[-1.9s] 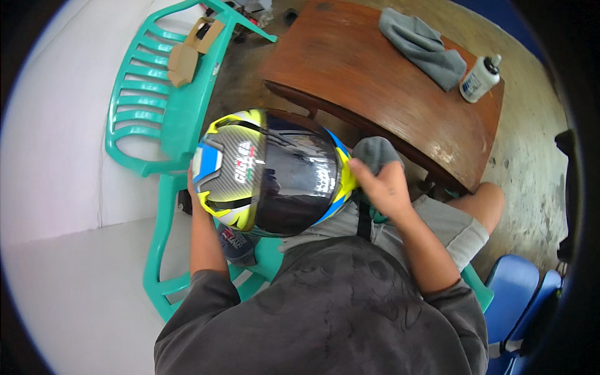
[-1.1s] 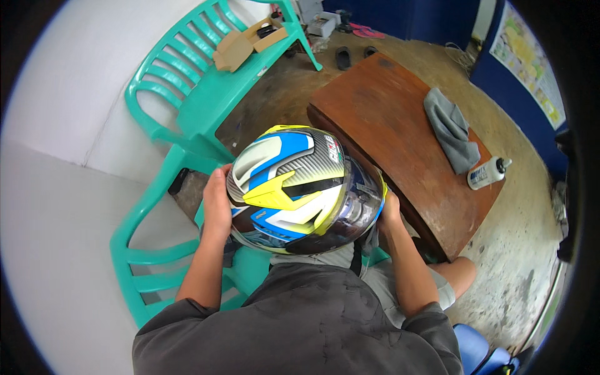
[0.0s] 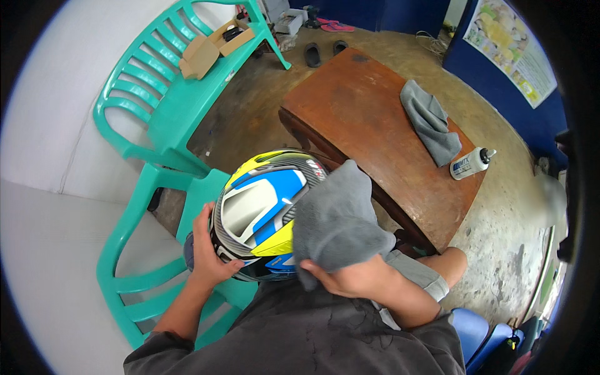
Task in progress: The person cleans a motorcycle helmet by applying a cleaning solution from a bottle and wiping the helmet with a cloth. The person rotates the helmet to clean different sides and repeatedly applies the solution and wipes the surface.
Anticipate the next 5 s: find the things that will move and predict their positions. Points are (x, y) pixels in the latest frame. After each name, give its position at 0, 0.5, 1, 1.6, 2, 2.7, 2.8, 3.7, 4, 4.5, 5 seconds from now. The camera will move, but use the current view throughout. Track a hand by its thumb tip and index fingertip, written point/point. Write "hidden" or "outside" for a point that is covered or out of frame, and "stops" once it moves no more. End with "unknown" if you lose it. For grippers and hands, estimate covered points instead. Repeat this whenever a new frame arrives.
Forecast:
yellow, blue and white motorcycle helmet: (268, 214) (240, 202) (239, 155) (257, 156) (337, 195) (319, 194) (308, 198) (236, 198) (223, 203) (216, 208) (259, 220)
grey microfiber cloth: (337, 223) (295, 174) (306, 165) (318, 176) (306, 156) (321, 150) (324, 139) (297, 198) (290, 180) (287, 179) (279, 190)
left hand: (244, 262)/(206, 205) (235, 265)/(204, 211) (232, 255)/(202, 200) (234, 253)/(205, 198) (236, 244)/(211, 192) (364, 223)/(369, 212) (337, 229)/(345, 200) (237, 252)/(206, 197) (235, 252)/(208, 200) (234, 254)/(207, 203) (246, 265)/(219, 212)
right hand: (311, 269)/(311, 238) (264, 197)/(288, 214) (269, 183)/(285, 195) (301, 205)/(314, 222) (277, 162)/(291, 180) (285, 176)/(296, 192) (279, 145)/(290, 160) (260, 230)/(269, 215) (244, 215)/(252, 213) (247, 225)/(251, 208) (249, 180)/(262, 180)

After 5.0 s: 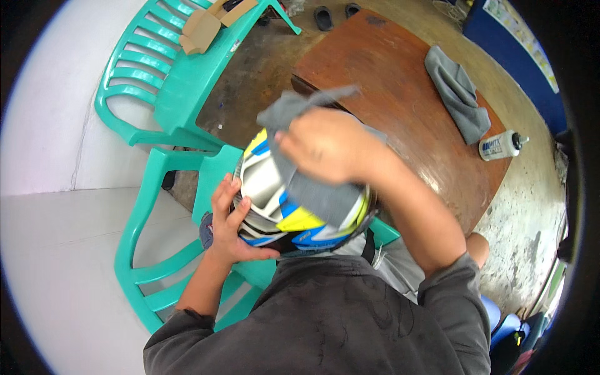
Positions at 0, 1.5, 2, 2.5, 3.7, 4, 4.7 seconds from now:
yellow, blue and white motorcycle helmet: (295, 202) (311, 184) (312, 186) (312, 182) (302, 187) stops
grey microfiber cloth: (314, 164) (432, 60) (418, 95) stops
white cleaning solution bottle: (501, 146) (501, 146) (501, 146) (503, 148) (205, 317) (205, 309) (214, 338)
left hand: (281, 252)/(249, 197) (270, 254)/(219, 183) (267, 254)/(215, 180) (278, 228)/(227, 164) (299, 202)/(247, 150) stops
right hand: (284, 157)/(298, 155) (501, 45)/(484, 28) (486, 168)/(493, 172) (495, 140)/(509, 142) (325, 162)/(274, 153) (323, 167)/(281, 146) (381, 156)/(346, 129)

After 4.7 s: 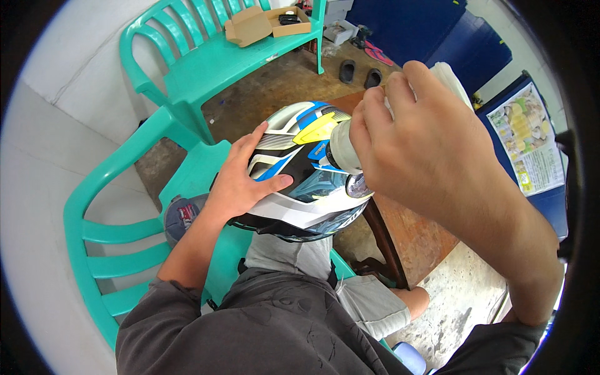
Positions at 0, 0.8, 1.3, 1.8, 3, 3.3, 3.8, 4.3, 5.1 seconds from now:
yellow, blue and white motorcycle helmet: (300, 172) (318, 172) (320, 171) (312, 168) (318, 167) (319, 163) (322, 167) (318, 166) (314, 161)
grey microfiber cloth: (404, 154) (404, 154) (404, 154) (404, 154) (424, 142) (475, 182) (425, 254) (392, 257) (342, 209)
white cleaning solution bottle: (389, 122) (430, 102) (440, 136) (477, 219) (468, 210) stops
left hand: (292, 182)/(262, 124) (285, 195)/(259, 129) (276, 200)/(251, 129) (261, 195)/(234, 123) (274, 216)/(249, 135) (284, 218)/(264, 138) (284, 217)/(265, 134) (286, 213)/(272, 128) (285, 212)/(267, 128)
right hand: (400, 148)/(387, 120) (423, 120)/(419, 99) (409, 172)/(415, 140) (456, 216)/(467, 216) (467, 156)/(459, 154) (494, 218)/(490, 198) (465, 280)/(454, 260) (340, 276)/(355, 255) (303, 229)/(313, 212)

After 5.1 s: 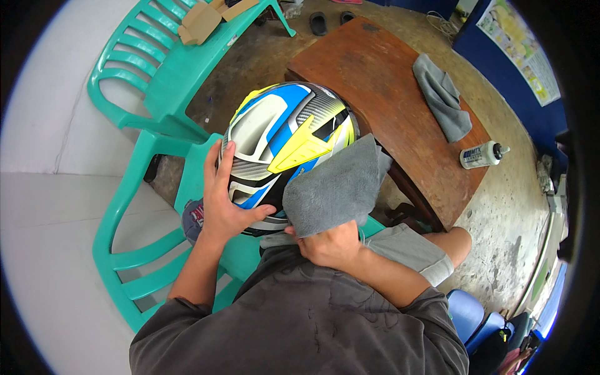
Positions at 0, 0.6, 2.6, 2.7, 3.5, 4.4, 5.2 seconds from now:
yellow, blue and white motorcycle helmet: (289, 152) (285, 151) (278, 151) (278, 151) (291, 150) (277, 160) (280, 158)
grey microfiber cloth: (336, 187) (325, 194) (352, 156) (352, 148) (382, 77) (450, 116) (330, 182)
left hand: (279, 211)/(230, 141) (281, 204)/(235, 140) (265, 213)/(215, 145) (265, 214)/(216, 146) (262, 209)/(215, 141) (262, 225)/(200, 176) (267, 220)/(226, 126)
right hand: (301, 221)/(303, 204) (293, 216)/(289, 199) (312, 180)/(325, 185) (314, 177)/(326, 184) (427, 64)/(390, 52) (507, 146)/(490, 121) (287, 238)/(298, 203)

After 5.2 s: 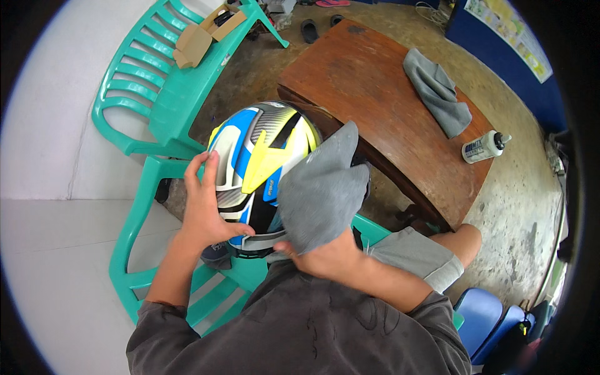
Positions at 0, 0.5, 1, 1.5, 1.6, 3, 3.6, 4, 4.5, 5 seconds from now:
yellow, blue and white motorcycle helmet: (264, 175) (266, 171) (269, 167) (260, 165) (260, 164) (275, 127) (257, 117) (265, 120) (253, 112) (261, 115)
grey microfiber cloth: (323, 192) (336, 169) (332, 171) (324, 152) (330, 148) (348, 158) (323, 150) (336, 152) (320, 153) (327, 149)
left hand: (259, 235)/(211, 151) (268, 225)/(227, 154) (269, 228)/(227, 157) (264, 219)/(220, 152) (262, 220)/(218, 156) (263, 213)/(226, 147) (261, 208)/(225, 149) (262, 206)/(225, 146) (261, 205)/(223, 146) (270, 204)/(232, 143)
right hand: (278, 251)/(286, 217) (291, 216)/(301, 190) (298, 227)/(309, 192) (259, 231)/(283, 189) (265, 221)/(289, 183) (295, 101)/(316, 78) (261, 172)/(278, 147) (280, 134)/(300, 107) (249, 225)/(253, 199) (267, 133)/(281, 116)

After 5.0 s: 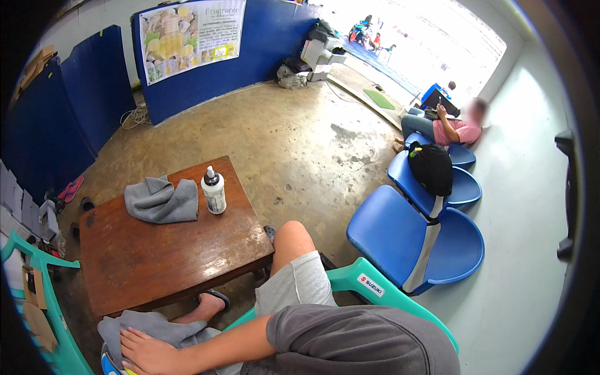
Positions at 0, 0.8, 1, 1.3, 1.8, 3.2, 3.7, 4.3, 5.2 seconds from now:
yellow, blue and white motorcycle helmet: (112, 365) (114, 355) (114, 355) (114, 355) (114, 355) hidden hidden hidden (128, 374)
grey microfiber cloth: (157, 333) (160, 334) (159, 341) (158, 340) (155, 332) (155, 332) (157, 329) (165, 343) (160, 348)
right hand: (128, 364)/(120, 345) outside/(134, 356) outside outside outside/(144, 356) (118, 359)/(114, 350) (151, 369)/(129, 353) (118, 363)/(113, 355) (115, 365)/(107, 357)

